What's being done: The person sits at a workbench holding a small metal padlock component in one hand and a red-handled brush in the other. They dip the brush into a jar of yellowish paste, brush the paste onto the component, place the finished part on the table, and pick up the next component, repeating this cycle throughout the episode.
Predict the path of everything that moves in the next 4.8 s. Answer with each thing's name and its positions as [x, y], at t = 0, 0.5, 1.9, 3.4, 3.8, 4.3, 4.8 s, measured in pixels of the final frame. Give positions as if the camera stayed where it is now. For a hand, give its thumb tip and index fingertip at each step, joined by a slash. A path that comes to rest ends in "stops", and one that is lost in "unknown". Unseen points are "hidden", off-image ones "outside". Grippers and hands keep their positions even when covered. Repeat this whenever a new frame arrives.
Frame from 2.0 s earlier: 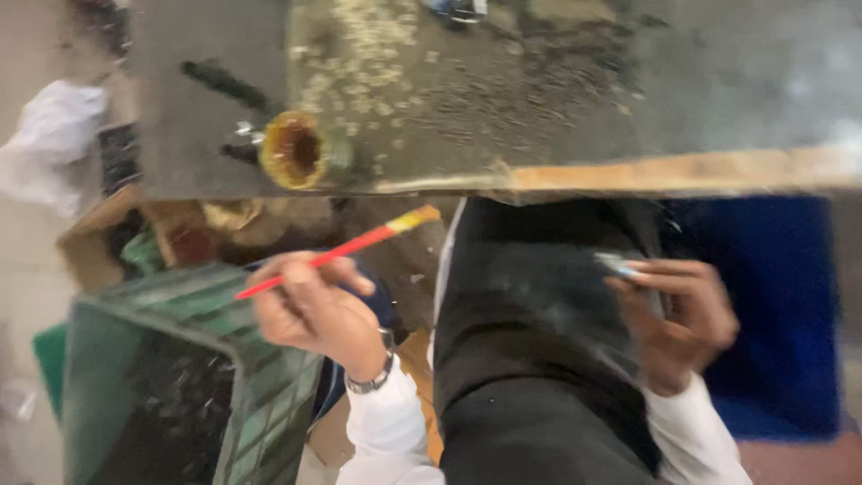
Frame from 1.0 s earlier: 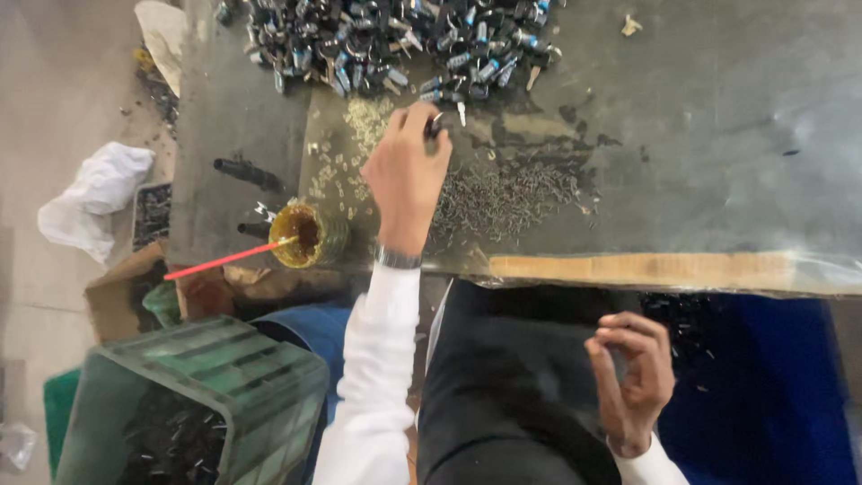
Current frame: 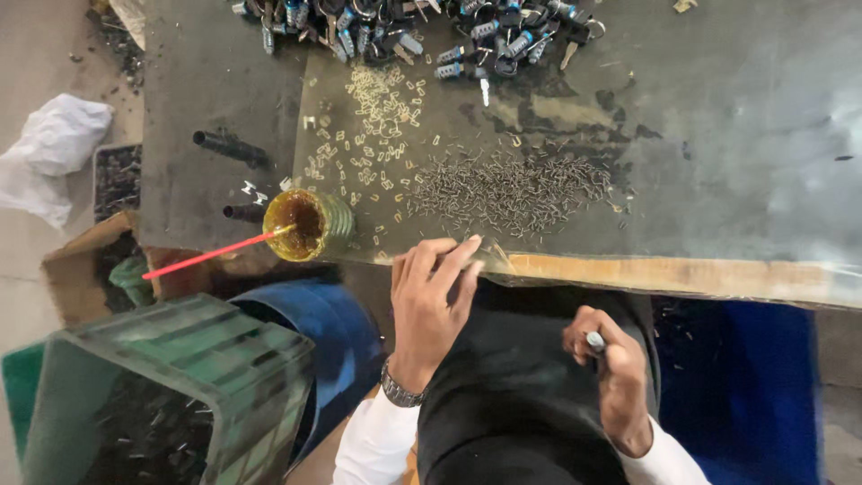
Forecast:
metal lock cylinder with key: [595, 342] [574, 324] [591, 292] [570, 330] [571, 335] [573, 343] [568, 342]
left hand: [477, 264]/[475, 238] [485, 277]/[483, 261] [502, 291]/[503, 287] [555, 331]/[549, 321] [559, 342]/[556, 331] [560, 349]/[554, 341] [557, 347]/[548, 336]
right hand: [615, 342]/[588, 355] [564, 331]/[555, 334] [571, 281]/[583, 270] [566, 345]/[575, 327] [572, 350]/[592, 344] [572, 349]/[592, 358] [577, 354]/[586, 360]

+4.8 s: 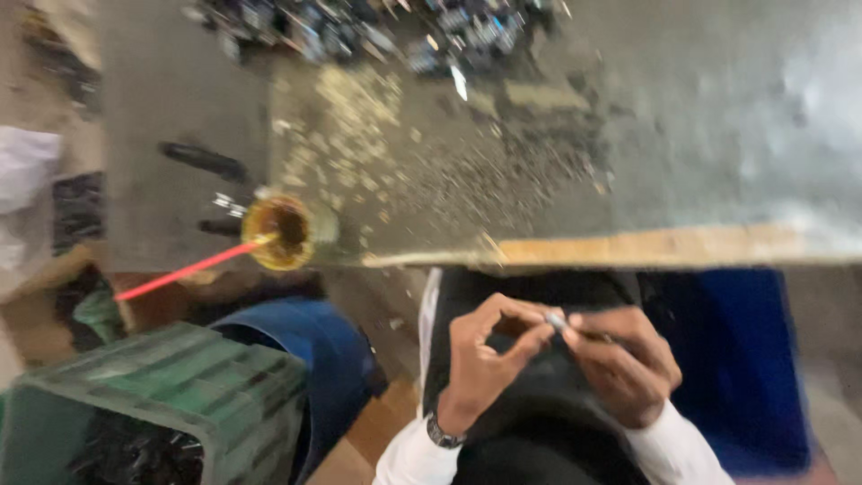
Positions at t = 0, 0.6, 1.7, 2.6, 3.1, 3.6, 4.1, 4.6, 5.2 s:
red-handled brush: [195, 267] [195, 267] [378, 295] [448, 300] [193, 324] [205, 271] stops
metal lock cylinder with key: [556, 321] [522, 317] [525, 290] [546, 297] [651, 295] hidden hidden hidden hidden
metal lock cylinder with key: hidden hidden hidden hidden hidden hidden hidden [481, 9] outside
left hand: [546, 326]/[537, 317] [355, 281]/[351, 273] [347, 304]/[363, 290] [432, 299]/[433, 299] [163, 335]/[178, 329] [408, 255]/[409, 237] [437, 265]/[432, 246] [429, 273]/[426, 270] [452, 281]/[454, 275]
right hand: [566, 332]/[574, 335] [534, 326]/[536, 305] [537, 304]/[553, 296] [545, 309]/[571, 307] [653, 294]/[670, 302] [656, 279]/[671, 277] [603, 316]/[602, 292] [475, 20]/[448, 11] outside

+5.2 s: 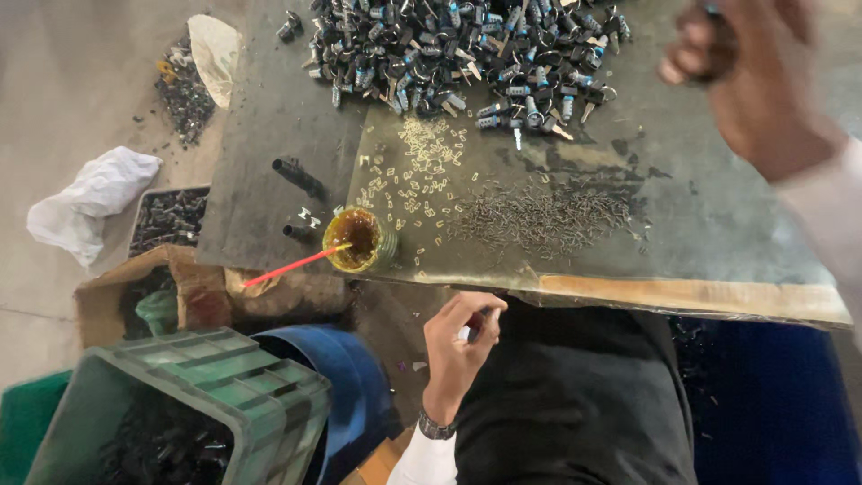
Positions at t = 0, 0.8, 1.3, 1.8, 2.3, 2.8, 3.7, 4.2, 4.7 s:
red-handled brush: [296, 264] [296, 264] [296, 264] [296, 264] [296, 264] [298, 264] [292, 219] [296, 227] [295, 237]
metal lock cylinder with key: [714, 16] [618, 327] [587, 330] [588, 335] [586, 334] [583, 330] [571, 341] stops
left hand: [495, 311]/[498, 305] [551, 315]/[551, 308] [572, 328]/[573, 316] [577, 330]/[578, 319] [551, 340]/[535, 304] [291, 276]/[268, 262] [283, 217]/[288, 211] [294, 223]/[290, 226] [298, 230]/[294, 236]
right hand: outside/[709, 18] [630, 337]/[612, 328] [593, 349]/[592, 343] [587, 355]/[594, 342] [602, 340]/[589, 346] [597, 335]/[588, 334] [582, 350]/[577, 349] [577, 347]/[572, 346] [577, 348]/[569, 349]

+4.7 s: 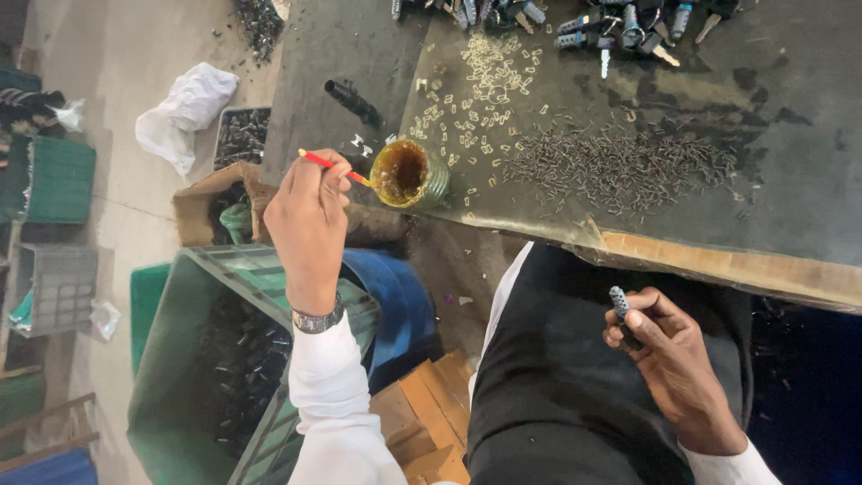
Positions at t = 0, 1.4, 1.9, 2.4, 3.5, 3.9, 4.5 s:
red-handled brush: [337, 168] [341, 203] [321, 226] [332, 222] [346, 213] [352, 223] [351, 187]
left hand: [342, 160]/[339, 165] [342, 200]/[341, 197] [318, 228]/[321, 219] [319, 221]/[327, 216] [319, 215]/[337, 216] [333, 221]/[343, 221] [336, 179]/[343, 179]

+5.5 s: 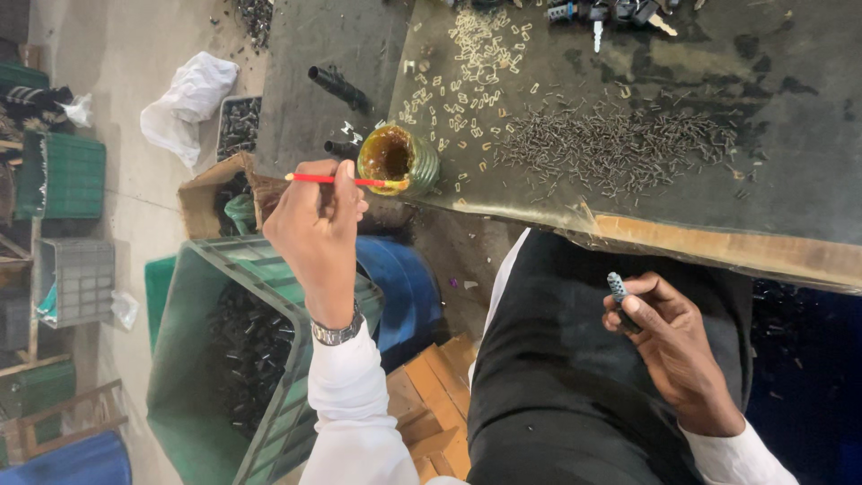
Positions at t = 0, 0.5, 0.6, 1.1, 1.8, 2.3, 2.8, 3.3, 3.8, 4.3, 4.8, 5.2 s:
red-handled brush: [347, 181] [315, 204] [325, 188] [351, 186] [329, 192] [334, 228] [309, 235] [323, 235] [338, 241] [320, 245] [488, 277] [531, 297]
metal lock cylinder with key: [617, 287] [613, 288] [610, 288] [607, 288] [613, 286] [605, 286] [602, 288] [595, 290] [599, 290] [605, 290] [603, 304] [623, 306]
left hand: [349, 164]/[344, 174] [310, 183]/[313, 188] [319, 173]/[320, 180] [352, 176]/[355, 177] [327, 190]/[329, 182] [318, 230]/[325, 229] [293, 245]/[297, 236] [299, 243]/[314, 237] [324, 251]/[327, 243] [305, 256]/[309, 250] [457, 277]/[461, 273] [510, 295]/[509, 291]
right hand: [629, 299]/[622, 296] [625, 300]/[619, 295] [622, 301]/[617, 296] [620, 301]/[613, 298] [625, 296]/[618, 294] [617, 298]/[612, 294] [615, 300]/[610, 296] [607, 301]/[601, 299] [611, 301]/[605, 298] [617, 301]/[610, 299] [618, 317]/[615, 310] [634, 319]/[633, 315]

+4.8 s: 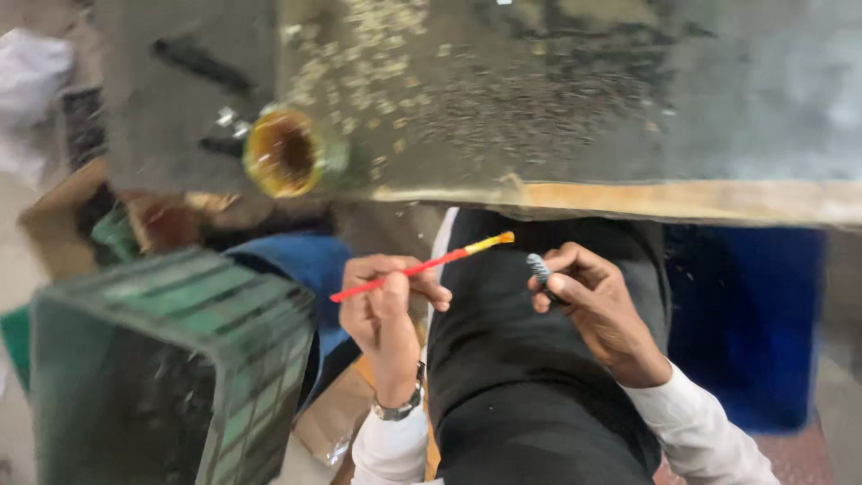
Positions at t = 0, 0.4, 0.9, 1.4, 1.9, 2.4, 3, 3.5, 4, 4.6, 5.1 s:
red-handled brush: [423, 267] [471, 280] [416, 266] [233, 210] stops
metal lock cylinder with key: [539, 269] [557, 268] [565, 264] hidden hidden hidden hidden hidden hidden hidden hidden
metal lock cylinder with key: hidden hidden hidden hidden hidden [500, 1] [503, 309] [538, 302] [600, 290] [572, 263] [548, 251]
left hand: [389, 273]/[393, 267] [449, 281]/[447, 276] [393, 282]/[386, 276] [259, 300]/[218, 293] outside [486, 26]/[474, 4] [457, 206]/[453, 178] [472, 208]/[464, 183] [458, 209]/[453, 206] [537, 250]/[542, 243] [521, 255]/[521, 252]
right hand: [554, 280]/[550, 273] [569, 279]/[567, 275] [580, 278]/[574, 272] [720, 241]/[760, 229] [592, 273]/[595, 251] [597, 268]/[622, 234] [501, 320]/[495, 310] [544, 313]/[529, 290] [595, 298]/[571, 300] [570, 263]/[553, 257] [552, 264]/[545, 260]

